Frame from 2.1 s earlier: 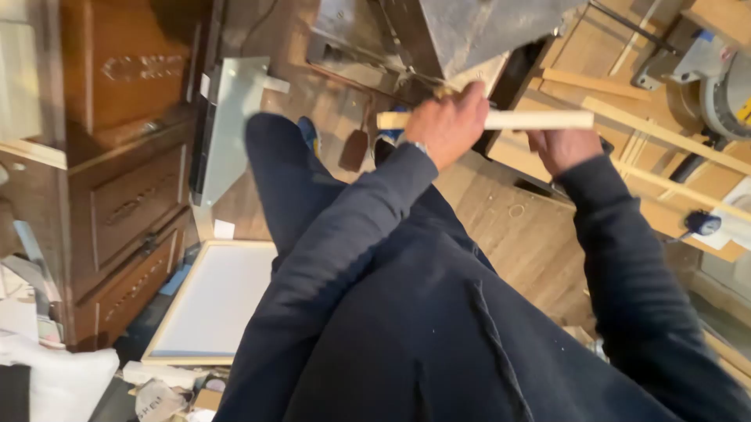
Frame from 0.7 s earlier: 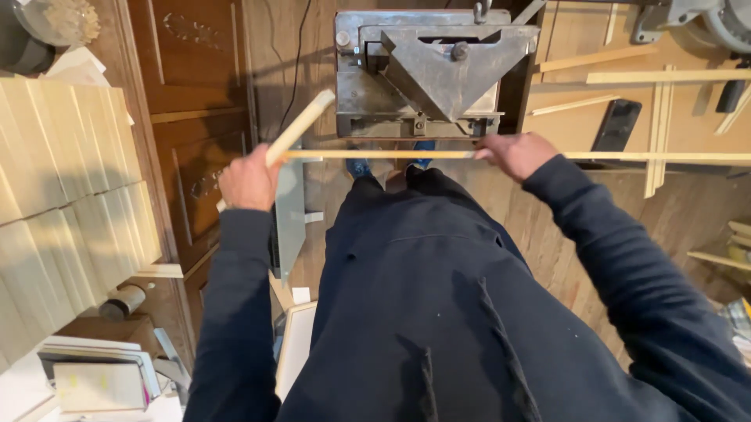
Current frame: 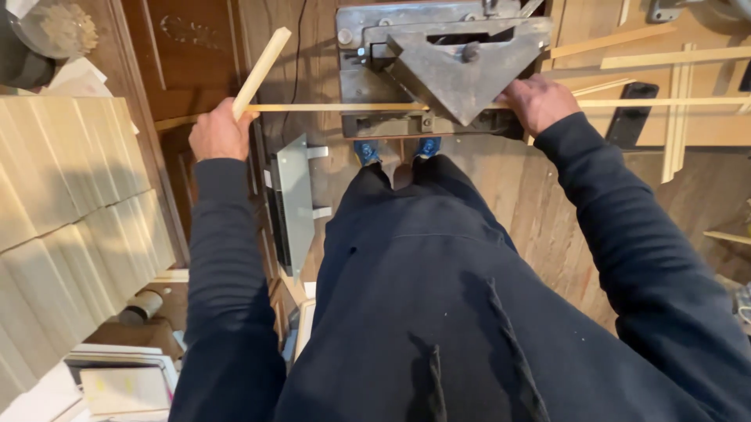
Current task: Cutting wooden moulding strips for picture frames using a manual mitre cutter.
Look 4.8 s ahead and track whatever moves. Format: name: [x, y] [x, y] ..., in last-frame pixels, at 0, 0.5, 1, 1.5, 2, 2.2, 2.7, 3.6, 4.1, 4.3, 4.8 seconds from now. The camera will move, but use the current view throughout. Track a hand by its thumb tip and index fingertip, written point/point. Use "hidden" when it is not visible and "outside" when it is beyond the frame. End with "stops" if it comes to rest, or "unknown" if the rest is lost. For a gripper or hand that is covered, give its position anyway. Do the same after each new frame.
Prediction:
short wooden moulding strip: [244, 98] [242, 97] [204, 90] [265, 151] [266, 110] [268, 107] [310, 100] [313, 104] [296, 106] stops
long wooden moulding strip: [499, 105] [487, 100] [466, 95] [466, 98] [470, 93] [475, 93] [476, 94] [434, 112] [415, 119] stops
left hand: [254, 111]/[238, 110] [250, 111]/[234, 112] [238, 118]/[231, 103] [263, 161]/[296, 163] [254, 125]/[257, 127] [264, 118]/[266, 102] [289, 105]/[299, 97] [248, 105]/[248, 102] [218, 115]/[211, 99] [221, 113]/[214, 100] [221, 111]/[219, 100]
right hand: [509, 97]/[513, 89] [503, 106]/[502, 101] [481, 104]/[469, 80] [480, 97]/[469, 80] [485, 98]/[483, 96] [483, 98]/[487, 102] [485, 101]/[488, 105] [370, 125]/[354, 101] [364, 125]/[347, 106] stops

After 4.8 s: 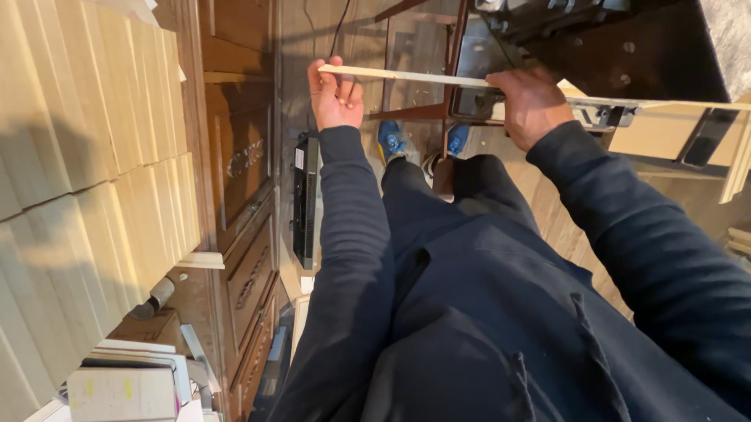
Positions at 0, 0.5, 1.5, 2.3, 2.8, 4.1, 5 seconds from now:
long wooden moulding strip: [581, 100] [575, 97] [578, 79] [584, 83] [585, 82] [599, 85] [593, 94]
left hand: [319, 75]/[319, 63] [318, 74]/[317, 64] [425, 183]/[432, 172] [501, 61]/[511, 49] [482, 53]/[494, 42] [488, 82]/[489, 73] [495, 87]/[493, 78]
right hand: [511, 101]/[492, 79] [510, 99]/[489, 78] [511, 94]/[497, 71] [519, 100]/[513, 81] [522, 103]/[514, 80] [577, 167]/[564, 148] [643, 100]/[637, 115]

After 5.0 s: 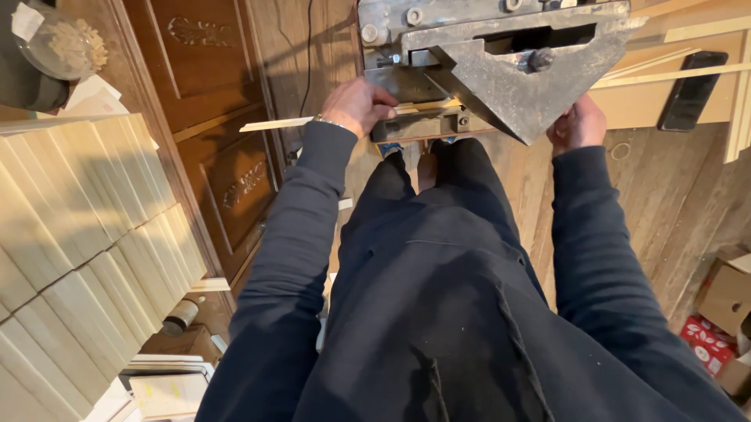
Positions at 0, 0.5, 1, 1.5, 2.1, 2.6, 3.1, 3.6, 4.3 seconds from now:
short wooden moulding strip: [315, 120] [331, 120] [334, 119] [335, 118] [331, 117] [327, 118] [330, 116] [331, 113] [329, 118]
long wooden moulding strip: [505, 97] [521, 96] [519, 95] [539, 93] [544, 91] stops
left hand: [392, 113]/[392, 103] [412, 110]/[411, 99] [418, 110]/[417, 100] [419, 109]/[417, 100] [417, 108]/[415, 100] stops
right hand: [575, 88]/[570, 105] [572, 80]/[563, 93] [575, 76]/[563, 99] [577, 76]/[562, 94] [578, 75]/[562, 94] [577, 76]/[563, 96] [558, 104]/[567, 106] [449, 112]/[449, 108] [462, 135]/[453, 131]

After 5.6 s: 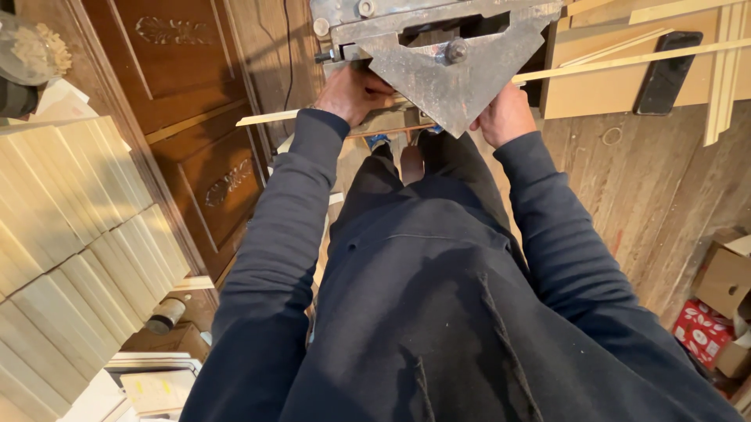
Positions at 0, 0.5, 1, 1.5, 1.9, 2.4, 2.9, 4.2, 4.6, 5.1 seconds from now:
short wooden moulding strip: [298, 114] [297, 110] [298, 112] [298, 112] [296, 111] [297, 111] [296, 111] [295, 110] [284, 106] [285, 107]
long wooden moulding strip: [516, 79] [522, 75] [527, 75] [531, 72] [529, 73] [530, 72] [534, 70] [529, 71] [518, 68] [535, 61]
left hand: [389, 101]/[388, 89] [389, 100]/[386, 90] [388, 98]/[386, 88] [389, 98]/[386, 89] [387, 99]/[385, 89] [387, 98]/[387, 86] [385, 98]/[386, 87] [388, 96]/[383, 88] [381, 93]/[373, 84] [380, 93]/[375, 85]
right hand: [470, 97]/[474, 91] [479, 104]/[502, 79] [481, 84]/[479, 65] [458, 92]/[460, 73] [458, 96]/[462, 72] [460, 92]/[459, 71] [464, 95]/[466, 79] [464, 87]/[471, 62] [445, 99]/[453, 67] [410, 107]/[415, 88]

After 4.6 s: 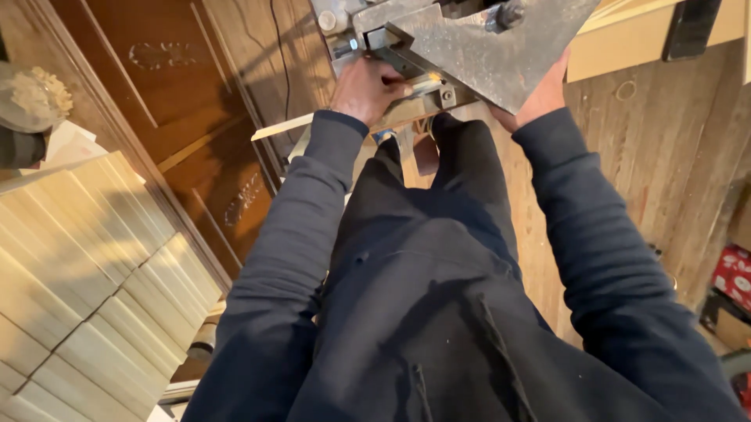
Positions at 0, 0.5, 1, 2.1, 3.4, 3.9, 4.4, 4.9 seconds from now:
long wooden moulding strip: [552, 42] [570, 32] [572, 33] [573, 33] [565, 38] [574, 34] stops
right hand: [476, 86]/[480, 53] [441, 100]/[443, 80] [453, 103]/[453, 93] [490, 78]/[501, 43] [491, 75]/[489, 43] [496, 76]/[494, 49] [496, 75]/[495, 51] [499, 74]/[503, 54]

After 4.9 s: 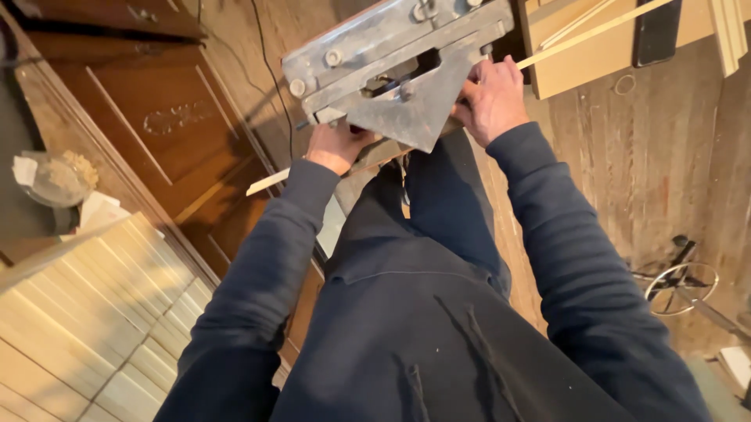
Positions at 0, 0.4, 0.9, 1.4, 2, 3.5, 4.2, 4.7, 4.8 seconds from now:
short wooden moulding strip: [285, 175] [278, 189] [283, 176] [288, 175] [289, 178] [295, 173] stops
long wooden moulding strip: [519, 66] [512, 66] [503, 70] stops

